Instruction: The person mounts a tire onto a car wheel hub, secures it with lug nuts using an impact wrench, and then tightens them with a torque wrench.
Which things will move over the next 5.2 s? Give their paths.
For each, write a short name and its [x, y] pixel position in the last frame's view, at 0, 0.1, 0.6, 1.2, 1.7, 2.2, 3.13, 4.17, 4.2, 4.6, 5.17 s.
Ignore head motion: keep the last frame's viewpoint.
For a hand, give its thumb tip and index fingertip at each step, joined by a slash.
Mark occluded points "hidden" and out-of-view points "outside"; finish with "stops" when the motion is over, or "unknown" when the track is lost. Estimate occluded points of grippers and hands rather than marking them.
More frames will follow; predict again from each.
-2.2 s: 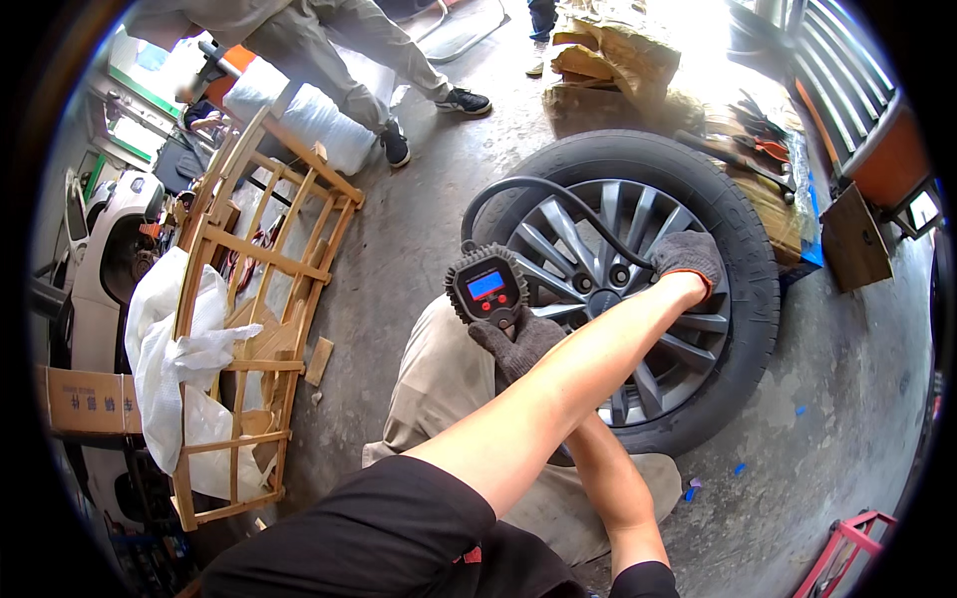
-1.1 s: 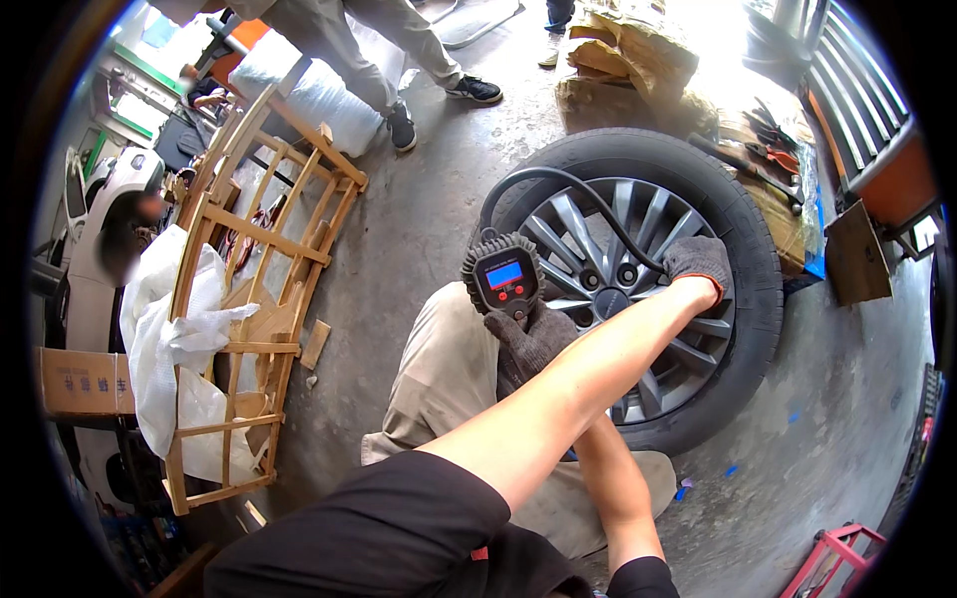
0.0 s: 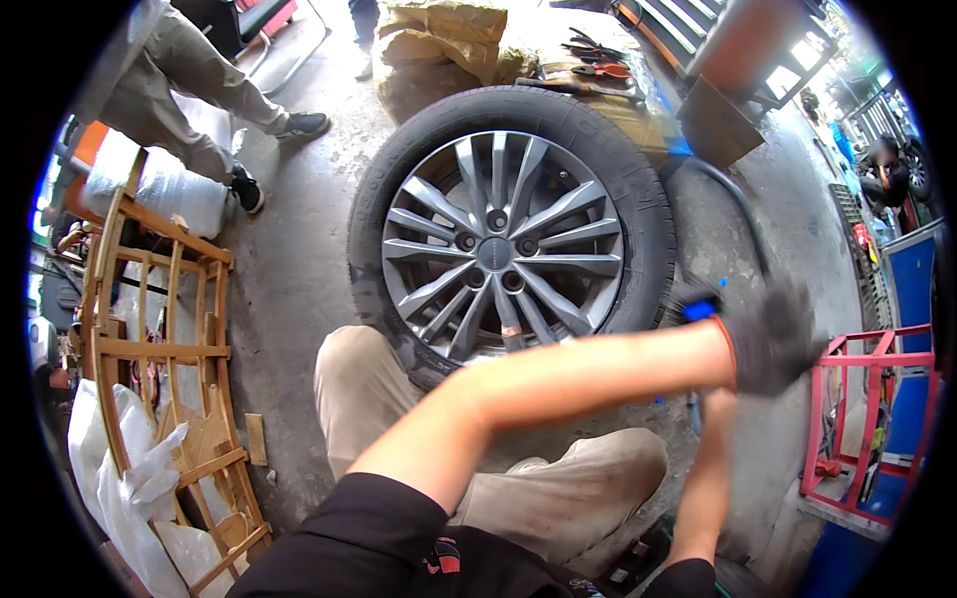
digital tire inflator gauge with hose: [697, 309] [702, 363] [661, 437] stops
left hand: [799, 357]/[800, 349] [756, 431]/[763, 417] [607, 345]/[603, 343] [578, 186]/[593, 198] [589, 182]/[604, 195] [581, 178]/[598, 175] outside outside outside outside [513, 276]/[516, 289]
right hand: [668, 362]/[673, 352] [692, 400]/[698, 395] [724, 358]/[718, 354] [576, 207]/[582, 195] [582, 192]/[590, 192] [567, 186]/[579, 191] [554, 200]/[561, 204] [682, 429]/[685, 429] [667, 434]/[671, 434] [611, 453]/[614, 452] [600, 313]/[601, 295]

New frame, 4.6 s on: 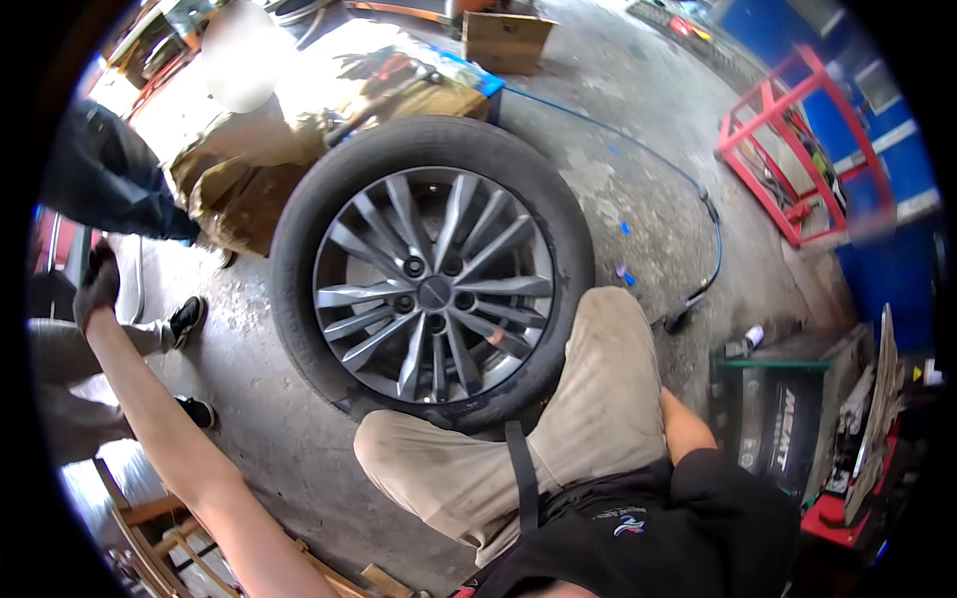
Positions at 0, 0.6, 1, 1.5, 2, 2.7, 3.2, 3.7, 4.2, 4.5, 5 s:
left hand: [88, 211]/[103, 194] [486, 300]/[493, 306] [455, 270]/[482, 292] [387, 264]/[424, 278] [386, 270]/[417, 283] [388, 275]/[415, 284] [387, 279]/[411, 287] stops
right hand: [647, 352]/[649, 349] [568, 271]/[557, 257] [483, 294]/[476, 280] [450, 188]/[446, 179] [458, 185]/[459, 179] [456, 186]/[459, 182] [453, 184]/[449, 178] [461, 182]/[462, 177] stops

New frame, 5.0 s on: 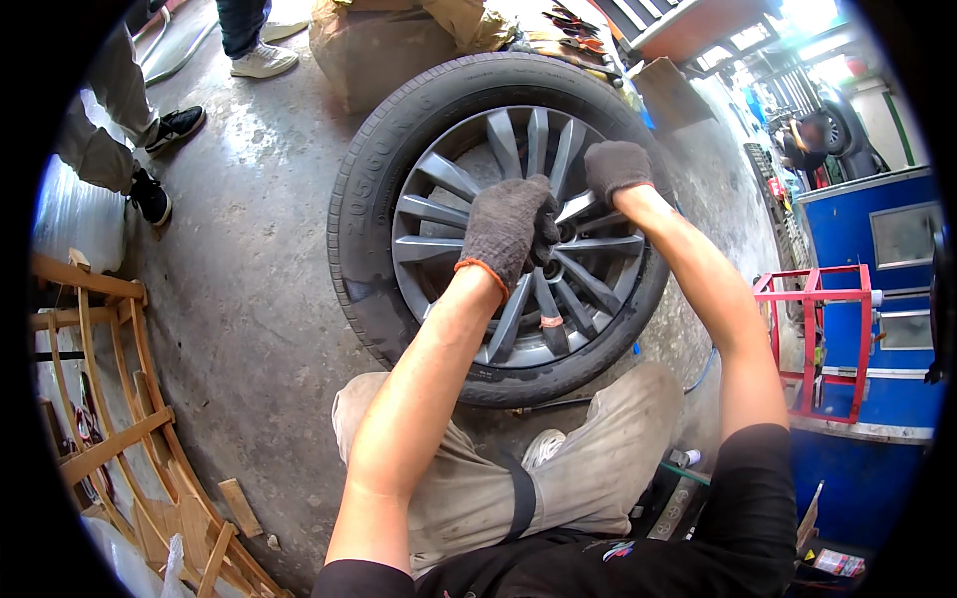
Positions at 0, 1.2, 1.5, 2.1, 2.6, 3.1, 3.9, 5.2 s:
right hand: [600, 162]/[601, 162] [596, 161]/[598, 161] [596, 162]/[598, 160] [599, 164]/[599, 163] [590, 156]/[592, 152] [567, 157]/[570, 157] [654, 447]/[642, 458] [601, 524]/[592, 529]

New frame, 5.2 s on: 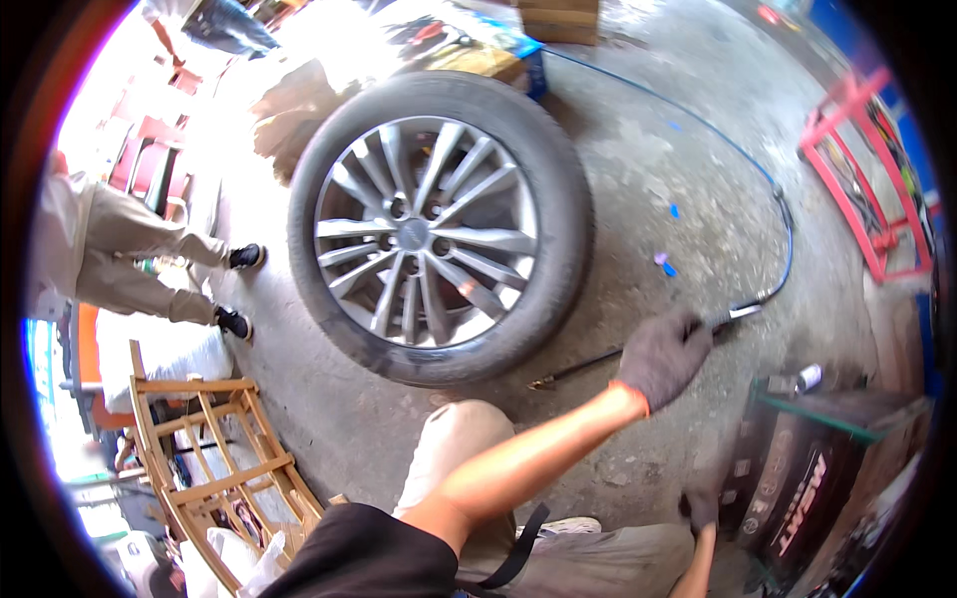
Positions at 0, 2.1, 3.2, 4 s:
car wheel with black tire and alloy rim: [428, 230] [531, 284] [728, 0] outside
left hand: [705, 334]/[692, 331] [480, 333]/[411, 279] outside outside
right hand: [688, 491]/[680, 498] [711, 379]/[673, 347] outside/[769, 17] outside

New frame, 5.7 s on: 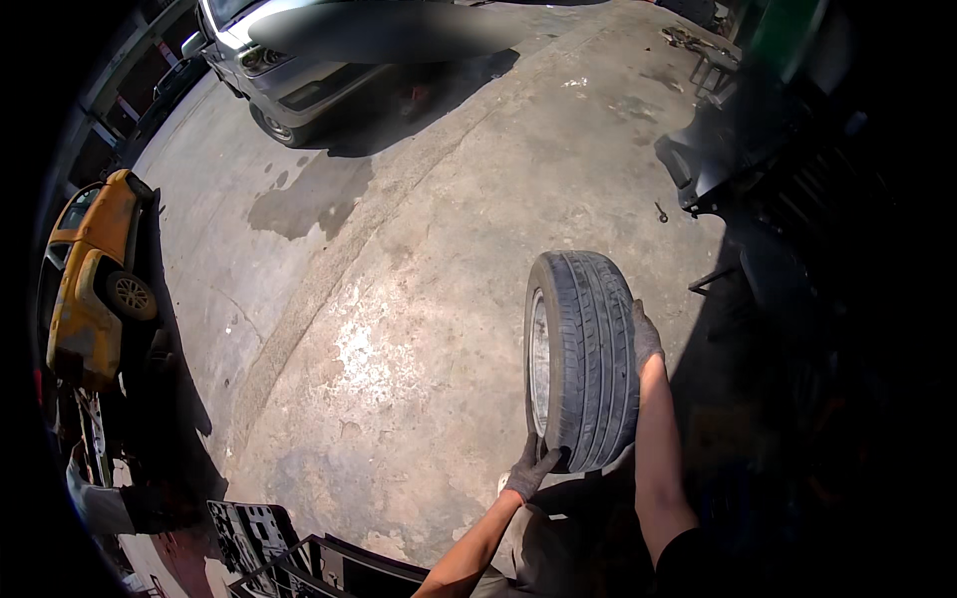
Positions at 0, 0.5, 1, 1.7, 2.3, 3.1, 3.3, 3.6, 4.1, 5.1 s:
car wheel with black tire and alloy rim: [583, 360] [560, 118] [563, 36] outside outside outside outside outside outside outside
left hand: [567, 446]/[543, 430] [520, 130]/[519, 146] [526, 44]/[528, 54] [499, 5]/[509, 11] outside outside outside outside outside outside
right hand: [648, 329]/[643, 334] [608, 156]/[604, 168] [581, 51]/[572, 58] outside outside unknown

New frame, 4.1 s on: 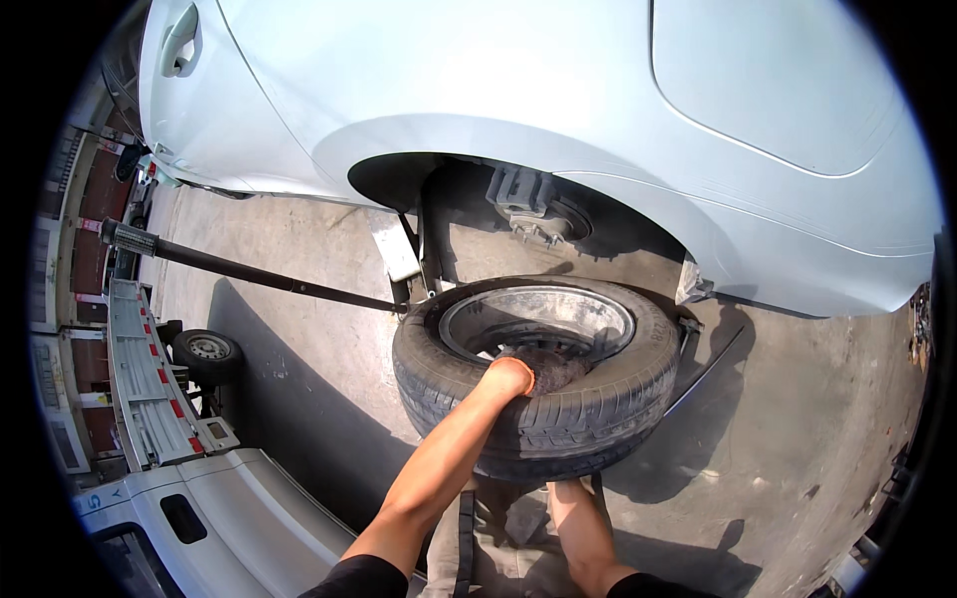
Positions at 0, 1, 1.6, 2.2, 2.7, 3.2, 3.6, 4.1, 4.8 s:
car wheel with black tire and alloy rim: [537, 363] [500, 258] [529, 237] [547, 224] [546, 229] [547, 217] [543, 233] [555, 229] [558, 222]
left hand: [524, 378]/[528, 373] [538, 306]/[537, 291] [467, 416]/[470, 415] [502, 255]/[499, 240] [491, 256]/[495, 233] [509, 243]/[509, 238] [509, 246]/[519, 245] [539, 224]/[542, 220] [520, 222]/[527, 220]

